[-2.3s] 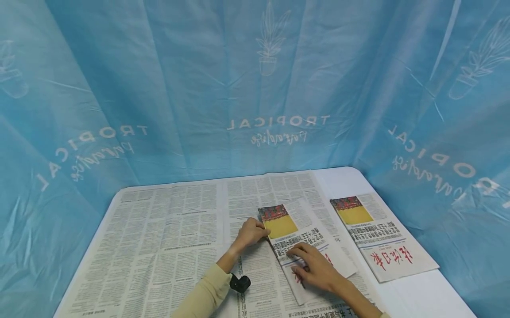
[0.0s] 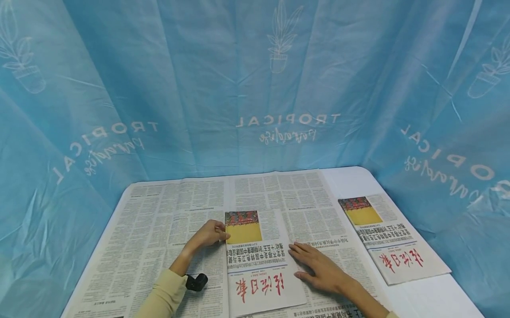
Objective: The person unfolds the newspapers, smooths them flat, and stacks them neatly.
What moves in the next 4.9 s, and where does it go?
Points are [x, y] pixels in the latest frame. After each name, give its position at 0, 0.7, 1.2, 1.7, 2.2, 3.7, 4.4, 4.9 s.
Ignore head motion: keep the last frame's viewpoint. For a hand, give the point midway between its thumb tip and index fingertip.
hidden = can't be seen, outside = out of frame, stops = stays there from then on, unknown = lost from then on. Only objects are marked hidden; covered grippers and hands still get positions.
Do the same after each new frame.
newspaper with red masthead and yellow photo: [259, 257] [260, 256] [260, 256] [260, 255] [260, 255] [253, 259] [246, 264] [239, 264]
left hand: [229, 234] [236, 214] [237, 217] [237, 218] [235, 217] [226, 224] [197, 244] [193, 239]

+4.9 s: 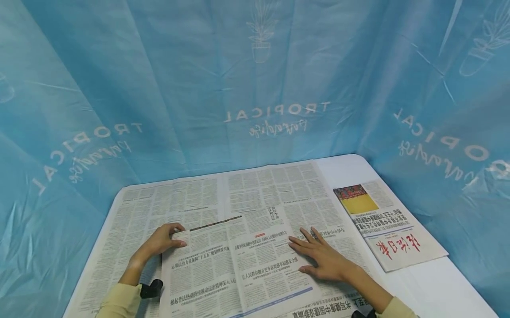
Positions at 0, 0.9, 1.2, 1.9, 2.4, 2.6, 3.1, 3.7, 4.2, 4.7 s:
left hand: [187, 240] [177, 242] [177, 249] [177, 251] [177, 249] [177, 249] [180, 249] [180, 251] [179, 255] [176, 248]
right hand: [295, 256] [292, 234] [287, 236] [290, 239] [290, 239] [288, 237] [285, 240] [287, 242] [291, 244] [296, 235]

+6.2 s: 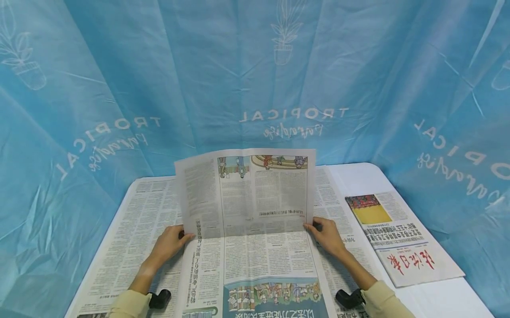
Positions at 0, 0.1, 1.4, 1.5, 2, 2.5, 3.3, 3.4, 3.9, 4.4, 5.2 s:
left hand: [194, 234] [195, 233] [195, 235] [194, 235] [192, 237] [191, 236] [240, 219] [249, 216] [280, 209] [296, 203] [295, 206]
right hand: [307, 228] [308, 228] [304, 227] [304, 227] [306, 228] [310, 238] [309, 245] [309, 246] [319, 245] [314, 246] [310, 246]

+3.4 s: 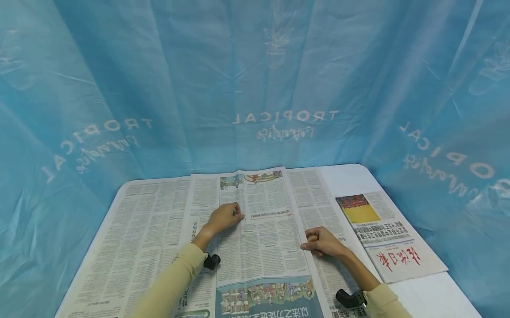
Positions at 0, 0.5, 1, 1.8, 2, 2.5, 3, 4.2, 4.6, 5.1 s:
newspaper with red masthead and yellow photo: [244, 238] [243, 239] [241, 237] [242, 237] [241, 238] [246, 238] [258, 237] [247, 238] stops
left hand: [242, 217] [273, 210] [288, 204] [288, 207] [285, 206] [280, 207] [269, 205] [229, 212] [213, 212] [209, 210]
right hand: [302, 245] [311, 245] [306, 245] [303, 246] [305, 243] [301, 232] stops

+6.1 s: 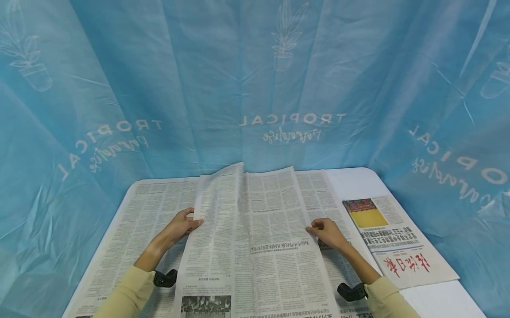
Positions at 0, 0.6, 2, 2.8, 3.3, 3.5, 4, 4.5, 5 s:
newspaper with red masthead and yellow photo: [249, 240] [249, 240] [238, 242] [225, 243] [227, 243] stops
left hand: [203, 217] [194, 230] [159, 240] [131, 244] [119, 243] [115, 242] [109, 241] stops
right hand: [309, 231] [313, 233] [331, 231] [337, 231] [344, 231] [345, 230] [349, 230] stops

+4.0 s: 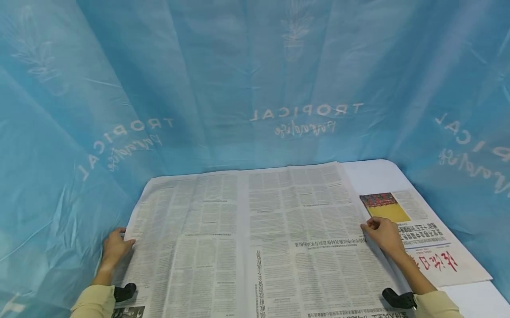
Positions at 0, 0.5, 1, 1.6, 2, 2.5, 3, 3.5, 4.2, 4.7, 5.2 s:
newspaper with red masthead and yellow photo: [419, 233] [419, 233] [419, 233] [419, 233] [419, 233] [419, 233] [419, 233] [416, 234] [414, 237] [399, 243] [371, 245]
left hand: [129, 236] [126, 239] [127, 237] [125, 238] [127, 239] [149, 232] [191, 237] [212, 244] [224, 243] [233, 240] [249, 240]
right hand: [366, 227] [366, 228] [369, 229] [369, 228] [370, 228] [372, 224] [390, 243] [397, 251] [397, 252] [385, 263] [357, 265]

